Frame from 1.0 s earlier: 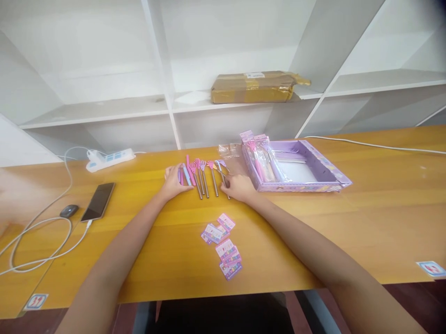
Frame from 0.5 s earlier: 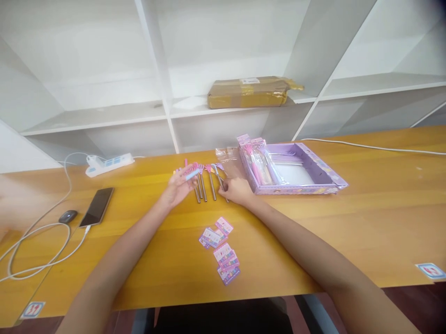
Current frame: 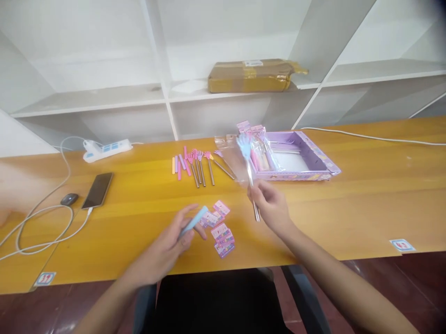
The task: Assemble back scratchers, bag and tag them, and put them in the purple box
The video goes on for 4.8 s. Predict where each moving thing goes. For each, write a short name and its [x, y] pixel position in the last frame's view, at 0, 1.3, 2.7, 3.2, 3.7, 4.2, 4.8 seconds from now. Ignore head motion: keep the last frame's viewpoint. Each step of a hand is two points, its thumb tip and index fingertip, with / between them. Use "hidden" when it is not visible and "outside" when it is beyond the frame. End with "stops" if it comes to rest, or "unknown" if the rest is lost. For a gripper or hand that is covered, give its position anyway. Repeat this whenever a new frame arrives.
light blue handle grip: [194, 221] [202, 236] [200, 240] [199, 240] [203, 236] [209, 230] [211, 224]
telescopic metal rod with blue claw: [251, 181] [258, 235] [243, 237] [239, 239] [239, 229] [238, 224] [237, 220]
left hand: [190, 228]/[199, 211] [194, 240]/[206, 232] [194, 243]/[201, 236] [194, 244]/[201, 237] [196, 241]/[204, 233] [201, 234]/[209, 225] [211, 230]/[215, 221]
right hand: [245, 187]/[248, 199] [251, 225]/[244, 235] [272, 219]/[263, 237] [256, 224]/[244, 242] [262, 210]/[249, 233] [253, 211]/[246, 234] [248, 210]/[241, 228]

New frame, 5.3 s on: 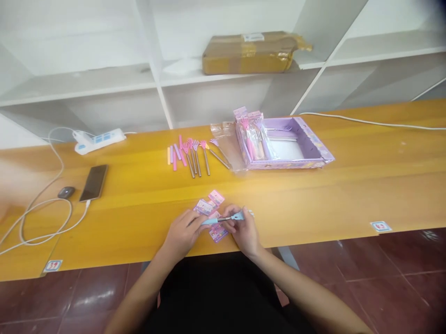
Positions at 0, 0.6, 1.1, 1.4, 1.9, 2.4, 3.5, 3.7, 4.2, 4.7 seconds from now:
light blue handle grip: [206, 223] [181, 224] [142, 227] [136, 226] [134, 223] [202, 236] [176, 237] [142, 240] [132, 241] [131, 251]
telescopic metal rod with blue claw: [230, 218] [231, 218] [266, 217] [264, 221] [255, 217] [231, 233] [227, 229] [240, 229] [258, 237] [264, 244]
left hand: [206, 225]/[209, 217] [181, 227]/[180, 224] [142, 230]/[142, 230] [133, 219]/[133, 225] [117, 212]/[125, 223] [189, 227]/[194, 234] [171, 232]/[167, 241] [135, 235]/[130, 245] [117, 230]/[124, 243] [136, 244]/[130, 254]
right hand: [244, 204]/[226, 218] [265, 201]/[253, 211] [362, 194]/[365, 209] [372, 199]/[356, 213] [354, 197]/[343, 205] [246, 219]/[222, 226] [263, 214]/[247, 222] [318, 209]/[305, 218] [366, 213]/[352, 225] [376, 223]/[366, 233]

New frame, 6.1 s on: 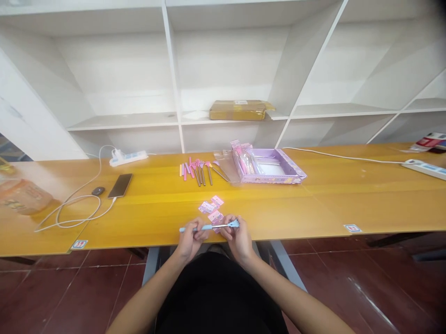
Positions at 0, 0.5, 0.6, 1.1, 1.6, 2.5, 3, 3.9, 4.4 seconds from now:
light blue handle grip: [197, 228] [150, 216] [156, 215] [155, 218] [151, 218] [192, 225] [193, 224] [206, 212] [195, 202]
telescopic metal rod with blue claw: [225, 225] [245, 212] [249, 213] [249, 216] [244, 214] [219, 226] [220, 221] [228, 204] [200, 178]
left hand: [200, 221]/[197, 230] [151, 209]/[145, 218] [154, 210]/[149, 218] [157, 209]/[152, 220] [155, 208]/[150, 221] [197, 216]/[193, 228] [198, 217]/[196, 226] [198, 208]/[204, 212] [194, 199]/[197, 201]
right hand: [239, 211]/[228, 223] [322, 199]/[320, 210] [323, 203]/[321, 211] [322, 205]/[314, 213] [318, 204]/[311, 211] [234, 214]/[220, 225] [232, 209]/[219, 221] [239, 189]/[225, 202] [230, 172]/[232, 169]

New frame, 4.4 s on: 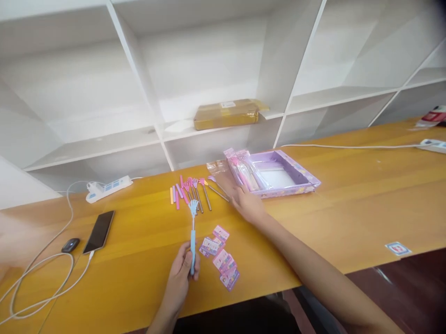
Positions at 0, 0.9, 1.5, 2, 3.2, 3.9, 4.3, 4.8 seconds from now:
light blue handle grip: [193, 250] [191, 253] [199, 254] [207, 261] [235, 255] [233, 256] [224, 252] [217, 256]
telescopic metal rod with blue claw: [194, 213] [191, 222] [206, 228] [218, 235] [213, 255] [210, 259] [195, 255] [182, 260]
clear plastic bag: [224, 180] [225, 185] [195, 212] hidden [149, 275] [146, 272] [158, 267] [162, 266]
left hand: [190, 250]/[195, 245] [196, 260]/[202, 264] [199, 268]/[207, 270] unknown
right hand: [230, 195]/[231, 189] [233, 204]/[236, 201] [218, 259]/[214, 258] [210, 259]/[209, 258] [230, 257]/[228, 258] [226, 260]/[224, 256] [229, 254]/[231, 256] [227, 258]/[228, 257]

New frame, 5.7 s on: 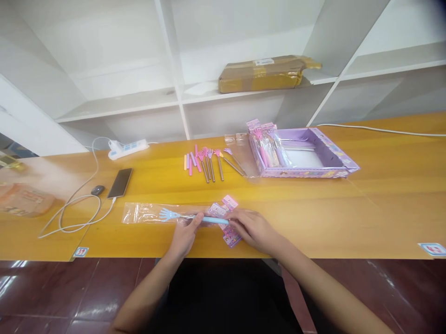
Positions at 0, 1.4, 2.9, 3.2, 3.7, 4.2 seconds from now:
light blue handle grip: [215, 221] [204, 217] [212, 226] [213, 228] [214, 231] [216, 222]
telescopic metal rod with blue claw: [179, 216] [177, 200] [185, 205] [187, 207] [190, 208] [197, 195]
clear plastic bag: [167, 213] [185, 204] [191, 208] [189, 208] [191, 209] [201, 200]
left hand: [203, 213]/[207, 215] [209, 219]/[210, 216] [225, 239]/[230, 229] [226, 240]/[231, 233] [228, 243]/[227, 240] [223, 233]/[223, 231]
right hand: [231, 224]/[226, 222] [232, 237]/[225, 235] [223, 237]/[225, 226] [222, 238]/[231, 236] [223, 242]/[231, 243] [225, 230]/[227, 233]

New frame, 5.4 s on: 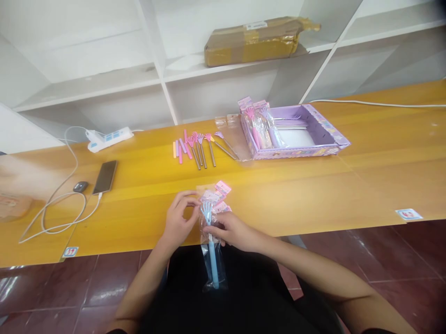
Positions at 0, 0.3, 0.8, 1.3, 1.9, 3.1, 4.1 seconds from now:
pink paper tag: [222, 208] [222, 208] [222, 208] [218, 208] [224, 209] [195, 178] [194, 190]
left hand: [197, 206]/[200, 204] [199, 211]/[201, 195] [201, 214]/[197, 191] [201, 212]/[194, 185] [200, 213]/[190, 182] [196, 218]/[192, 186] [199, 219]/[204, 195]
right hand: [201, 231]/[213, 236] [202, 232]/[209, 238] [226, 227]/[225, 209] [219, 214]/[221, 203] [225, 209]/[231, 206] [206, 179]/[207, 177] [208, 186]/[201, 187]

